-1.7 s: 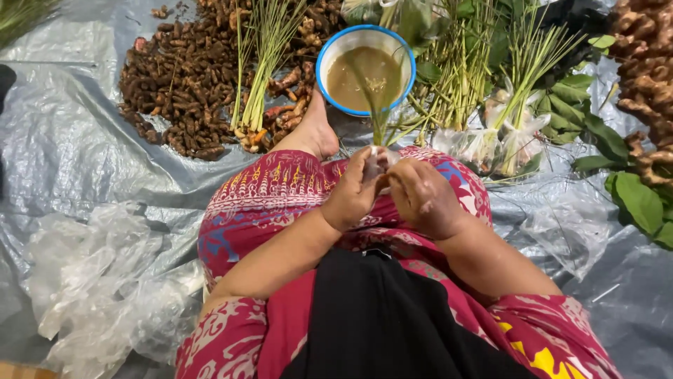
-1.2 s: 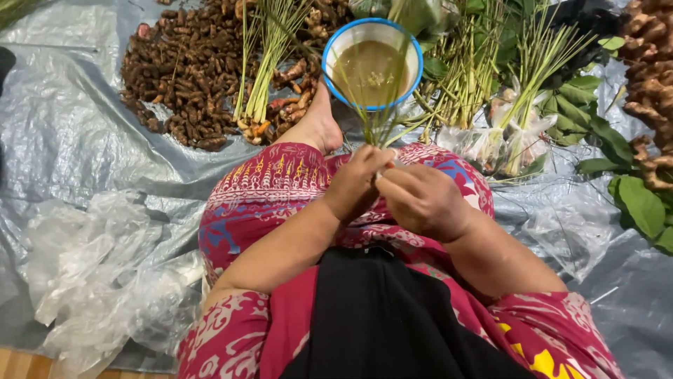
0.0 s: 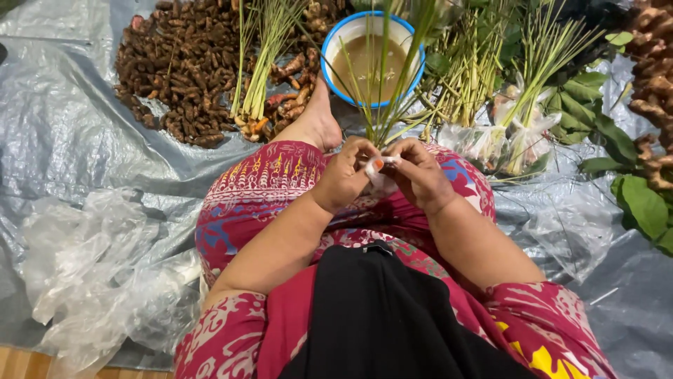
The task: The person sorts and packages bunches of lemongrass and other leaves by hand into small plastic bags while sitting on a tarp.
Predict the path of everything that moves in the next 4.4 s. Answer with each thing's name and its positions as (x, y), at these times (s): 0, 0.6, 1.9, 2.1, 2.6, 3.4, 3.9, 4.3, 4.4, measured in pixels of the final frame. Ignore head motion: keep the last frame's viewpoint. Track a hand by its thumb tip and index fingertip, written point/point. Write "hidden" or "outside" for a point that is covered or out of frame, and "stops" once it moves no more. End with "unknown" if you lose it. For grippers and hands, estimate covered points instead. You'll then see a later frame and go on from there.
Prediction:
filled plastic bag with lemongrass sticking out: (380, 176) (369, 177) (370, 179) (371, 178) (370, 170) (371, 178) (370, 169) (364, 167) (361, 166)
left hand: (382, 163)/(375, 154) (380, 161)/(373, 156) (374, 170)/(367, 165) (366, 180)/(370, 178) (375, 177)/(378, 178) (374, 177)/(371, 180) (356, 199)/(355, 192) (348, 182)/(347, 176) (351, 169)/(352, 162)
right hand: (392, 165)/(393, 160) (391, 184)/(377, 173) (370, 179)/(377, 160) (370, 182)/(368, 155) (373, 166)/(372, 163) (379, 170)/(375, 170) (420, 133)/(421, 140) (409, 132)/(408, 137) (389, 148)/(390, 143)

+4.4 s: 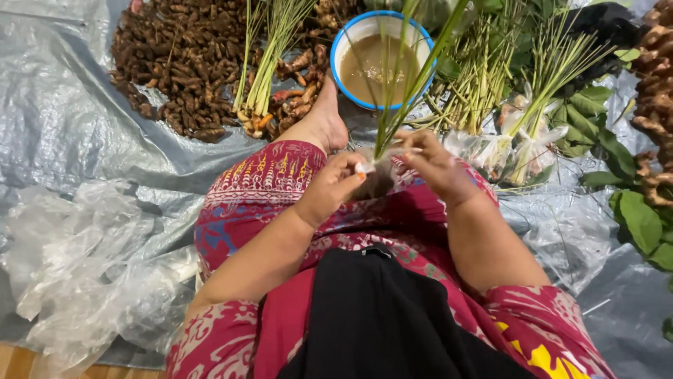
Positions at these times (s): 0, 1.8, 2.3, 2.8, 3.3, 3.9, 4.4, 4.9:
filled plastic bag with lemongrass sticking out: (375, 174) (455, 7) outside stops
small clear plastic bag: hidden hidden hidden hidden hidden hidden (111, 212) (104, 199)
left hand: (363, 176)/(364, 168) (302, 124)/(297, 129) (303, 116)/(297, 122) (301, 111)/(296, 106) (315, 130)/(309, 124) (157, 174)/(133, 169) (164, 225)/(159, 229) (149, 192)/(144, 187)
right hand: (403, 156)/(404, 151) outside (431, 64)/(432, 52) (470, 99)/(469, 95) (462, 114)/(457, 111) (456, 115)/(454, 114) stops

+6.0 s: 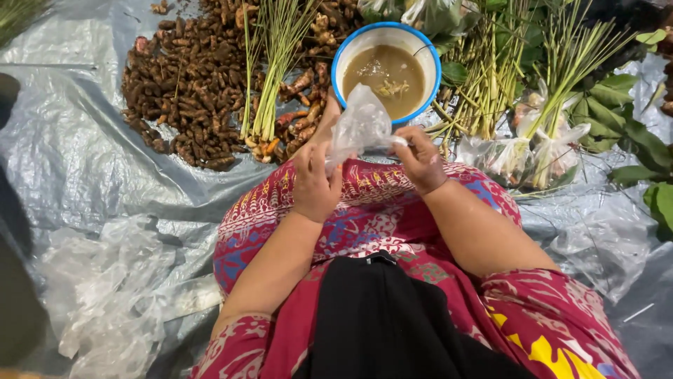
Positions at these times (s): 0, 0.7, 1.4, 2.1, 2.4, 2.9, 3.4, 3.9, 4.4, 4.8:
small clear plastic bag: (361, 124) (371, 149) (354, 164) (356, 145) (356, 146) (359, 145) (361, 148) (361, 149) (365, 154) (368, 157)
sprig of green leaves: hidden hidden hidden hidden hidden (521, 33) (521, 33) (521, 33) (529, 36) (531, 44)
left hand: (337, 167)/(325, 145) (317, 176)/(316, 165) (328, 179)/(323, 181) (322, 162)/(321, 154) (320, 161)/(323, 152) (327, 160)/(332, 150) (325, 163)/(331, 154) (327, 163)/(333, 155) (330, 169)/(335, 160) (332, 171)/(338, 162)
right hand: (395, 142)/(395, 143) (375, 176)/(374, 165) (391, 143)/(384, 148) (451, 93)/(447, 93) (493, 83)/(500, 77) (497, 58)/(516, 50) (496, 63)/(496, 53) (485, 39)/(482, 42) (517, 78)/(521, 55) (517, 78)/(527, 82)

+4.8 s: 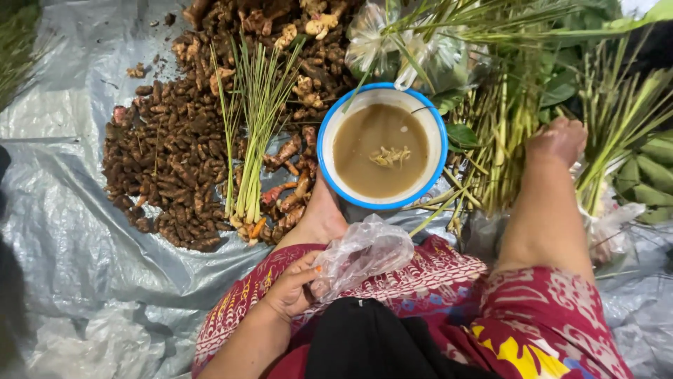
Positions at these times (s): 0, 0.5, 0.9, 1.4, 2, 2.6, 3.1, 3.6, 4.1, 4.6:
small clear plastic bag: (364, 254) (360, 251) (352, 248) (336, 263) (342, 261) (306, 227) (332, 249) (363, 257) (350, 255) (180, 255)
sprig of green leaves: (559, 89) (614, 121) (466, 168) (309, 265) (327, 251) (421, 193) (305, 258) (319, 269) (334, 280) (181, 270)
left hand: (324, 271)/(332, 255) (322, 266)/(327, 246) (314, 261)/(317, 234) (319, 269)/(321, 252) (332, 263)/(333, 256) (287, 251)/(298, 248) (295, 257)/(301, 243) (328, 283)/(337, 265) (319, 267)/(324, 251) (150, 277)/(156, 276)
right hand: (543, 130)/(555, 133) (607, 156)/(604, 160) (491, 211)/(496, 202) (358, 261)/(343, 261) (355, 242)/(350, 231) (416, 230)/(429, 208) (338, 260)/(325, 255) (343, 264)/(351, 237) (348, 272)/(349, 257) (327, 220)/(318, 217)

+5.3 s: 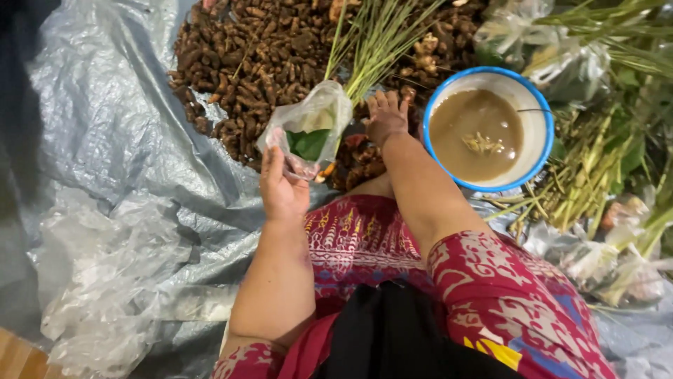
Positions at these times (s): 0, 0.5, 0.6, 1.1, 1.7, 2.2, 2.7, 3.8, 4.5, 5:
small clear plastic bag: (308, 128) (328, 128) (337, 136) (328, 157) (312, 148) (294, 149) (281, 145) (285, 144) (321, 150) (359, 164)
sprig of green leaves: (307, 143) (327, 141) (335, 148) (332, 173) (304, 165) hidden hidden hidden hidden hidden
knobby brown galangal piece: (391, 100) (408, 96) (434, 95) (347, 157) (317, 155) (295, 163) (286, 160) (287, 156) hidden hidden
pale yellow cut ginger piece: hidden hidden hidden hidden hidden hidden hidden (319, 167) (382, 144) (365, 158)
left hand: (276, 149)/(275, 137) (294, 155)/(295, 144) (303, 154)/(304, 143) (299, 153)/(307, 139) (274, 155)/(276, 138) (261, 156)/(262, 140) (251, 158)/(248, 141) (257, 159)/(251, 143) (297, 158)/(295, 141) (338, 184)/(339, 162)
right hand: (364, 120)/(372, 102) (403, 103)/(415, 107) (435, 108)/(448, 109) (349, 165)/(344, 137) (357, 156)/(358, 150) (348, 159)/(351, 140) (349, 144)/(355, 147) (314, 181)/(315, 181) (416, 139)/(413, 133) (348, 188)/(341, 163)

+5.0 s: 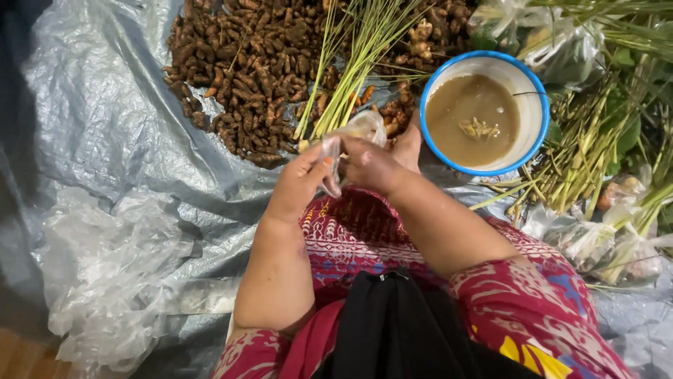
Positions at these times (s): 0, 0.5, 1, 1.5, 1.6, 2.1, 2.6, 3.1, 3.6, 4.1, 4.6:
small clear plastic bag: (349, 142) (269, 126) (286, 132) (308, 141) (308, 142) (316, 141) (300, 138) (283, 137) (282, 137) (261, 138) (263, 137)
pale yellow cut ginger piece: (355, 137) (269, 128) (290, 134) (305, 145) (305, 141) (314, 141) (301, 138) (286, 142) (286, 141) (267, 139) (268, 140)
small orange turmeric piece: hidden hidden hidden hidden (386, 111) (384, 108) (296, 148) hidden hidden hidden hidden
few lemongrass stalks: hidden hidden hidden hidden hidden hidden (361, 68) (362, 82) (378, 72) (387, 74) (363, 73)
left hand: (328, 162)/(329, 141) (263, 145)/(248, 128) (268, 146)/(258, 129) (287, 153)/(282, 133) (290, 151)/(284, 131) (299, 150)/(294, 130) (278, 147)/(272, 128) (265, 150)/(254, 133) (267, 152)/(255, 137) (246, 155)/(232, 139) (247, 155)/(233, 142)
right hand: (339, 167)/(331, 142) (392, 116)/(388, 113) (368, 129)/(374, 117) (367, 122)/(366, 110) (367, 121)/(370, 112) (388, 113)/(390, 101) (372, 102)/(368, 100) (343, 108)/(353, 109) (369, 96)/(369, 94) (386, 115)/(391, 109) (347, 104)/(345, 109)

